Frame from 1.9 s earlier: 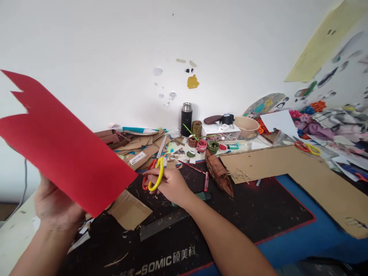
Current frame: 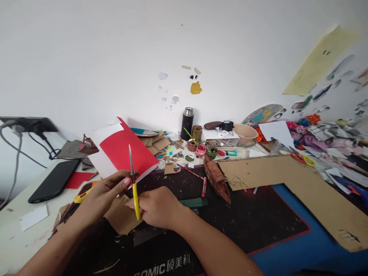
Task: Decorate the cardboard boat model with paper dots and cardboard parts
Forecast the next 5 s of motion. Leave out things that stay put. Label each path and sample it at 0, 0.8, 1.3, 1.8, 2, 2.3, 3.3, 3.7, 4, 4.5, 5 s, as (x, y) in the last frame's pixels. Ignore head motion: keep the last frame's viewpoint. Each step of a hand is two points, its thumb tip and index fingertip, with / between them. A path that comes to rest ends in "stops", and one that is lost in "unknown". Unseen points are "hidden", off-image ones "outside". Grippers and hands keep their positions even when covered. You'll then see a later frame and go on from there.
red and yellow scissors: (134, 186) (121, 180) (122, 181) (131, 189) (134, 188) (139, 187) (156, 173) (154, 177) (155, 177) (157, 176) (151, 185)
large red corrugated paper sheet: (122, 153) (130, 154) (130, 153) (129, 153) (130, 153) (131, 154) (124, 156) (126, 156) (122, 157) (107, 130) (124, 143)
left hand: (135, 178)/(136, 178) (125, 176)/(121, 174) (126, 180)/(121, 175) (136, 190)/(131, 181) (136, 187)/(131, 180) (135, 183)/(132, 181) (123, 141)/(110, 133) (126, 139)/(114, 137) (121, 134)/(112, 127) (90, 100)/(81, 102) (116, 144)/(110, 143)
right hand: (136, 209)/(127, 208) (123, 201)/(116, 199) (120, 213)/(122, 187) (118, 214)/(126, 193) (124, 211)/(125, 195) (126, 210)/(129, 190) (155, 166)/(139, 170) (150, 169)/(139, 175) unknown

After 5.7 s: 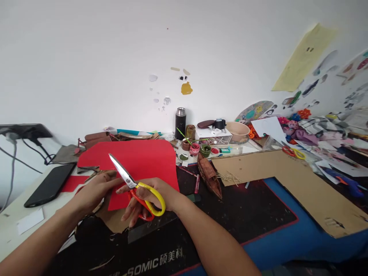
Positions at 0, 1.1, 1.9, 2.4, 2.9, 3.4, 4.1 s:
red and yellow scissors: (136, 189) (144, 182) (159, 181) (164, 175) (167, 174) (165, 176) (162, 178)
large red corrugated paper sheet: (133, 167) (101, 144) (126, 153) (126, 149) (119, 144) (98, 137) (103, 141)
left hand: (132, 184)/(124, 179) (96, 144)/(101, 157) unknown
right hand: (133, 190)/(115, 199) (143, 181)/(125, 184) (147, 167)/(150, 170) (154, 163)/(158, 164) (155, 163)/(160, 164) (152, 164)/(159, 165) (149, 167)/(157, 166)

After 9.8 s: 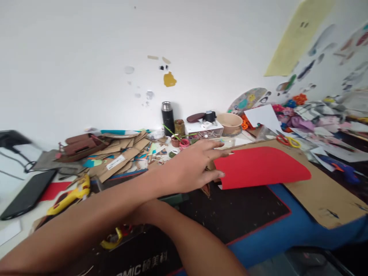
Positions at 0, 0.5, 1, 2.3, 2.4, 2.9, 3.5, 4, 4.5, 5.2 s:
red and yellow scissors: hidden (121, 192) (121, 182) (104, 208) (99, 208) (100, 214) (101, 216) (101, 216) (100, 217) (101, 210)
left hand: (225, 174)/(232, 156) (87, 154)/(94, 150) (129, 170)/(134, 167) (144, 154)/(146, 144) (135, 151)/(138, 144) (115, 151)/(117, 146) (122, 153)/(120, 145) (127, 145)/(126, 141) (128, 144)/(129, 143) (128, 148)/(131, 145)

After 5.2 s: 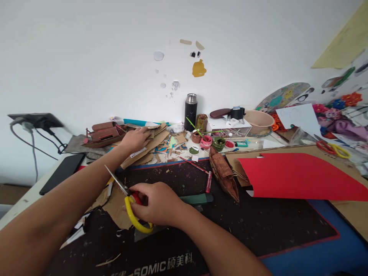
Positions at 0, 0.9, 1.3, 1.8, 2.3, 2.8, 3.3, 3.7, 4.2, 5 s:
red and yellow scissors: (129, 199) (131, 193) (147, 176) (169, 171) (170, 173) (168, 173) (173, 169) (171, 163) (171, 166) (168, 166)
cardboard rectangle with printed stamp: (153, 131) (131, 124) (107, 128) (147, 150) (153, 153) (145, 157) (149, 162) (154, 165) (153, 169) (163, 138)
left hand: (150, 139)/(151, 136) (119, 109)/(119, 114) (93, 127)/(91, 132) (135, 170)/(142, 167) (136, 149)/(143, 159) (148, 161)/(151, 162) (145, 156)/(148, 167) (152, 161)/(150, 173) (154, 166)/(147, 179) (153, 128)/(149, 135)
right hand: (125, 208)/(126, 197) (122, 205)/(126, 192) (134, 179)/(139, 179) (166, 151)/(159, 167) (154, 161)/(156, 159) (154, 161)/(157, 163) (160, 157)/(160, 161) (160, 159)/(160, 157) (159, 161)/(161, 162) (157, 162)/(160, 164)

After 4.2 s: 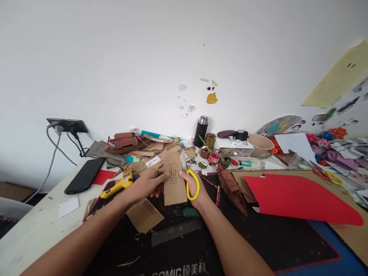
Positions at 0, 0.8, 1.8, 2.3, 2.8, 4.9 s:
red and yellow scissors: (188, 176) (184, 176) (177, 181) (184, 177) (183, 178) (173, 183)
cardboard rectangle with printed stamp: (174, 177) (179, 151) (179, 151) (179, 151) (179, 151) hidden
plain cardboard piece: hidden hidden (161, 145) (159, 146) (170, 168) hidden
left hand: (176, 174)/(167, 186) (168, 142)/(163, 147) (159, 144)/(162, 144) (156, 154)/(161, 154) (160, 187)/(171, 184) unknown
right hand: (180, 171)/(179, 172) (177, 171)/(177, 173) (167, 178)/(170, 181) (178, 168)/(177, 178) (176, 170)/(177, 176) (160, 184)/(165, 184)

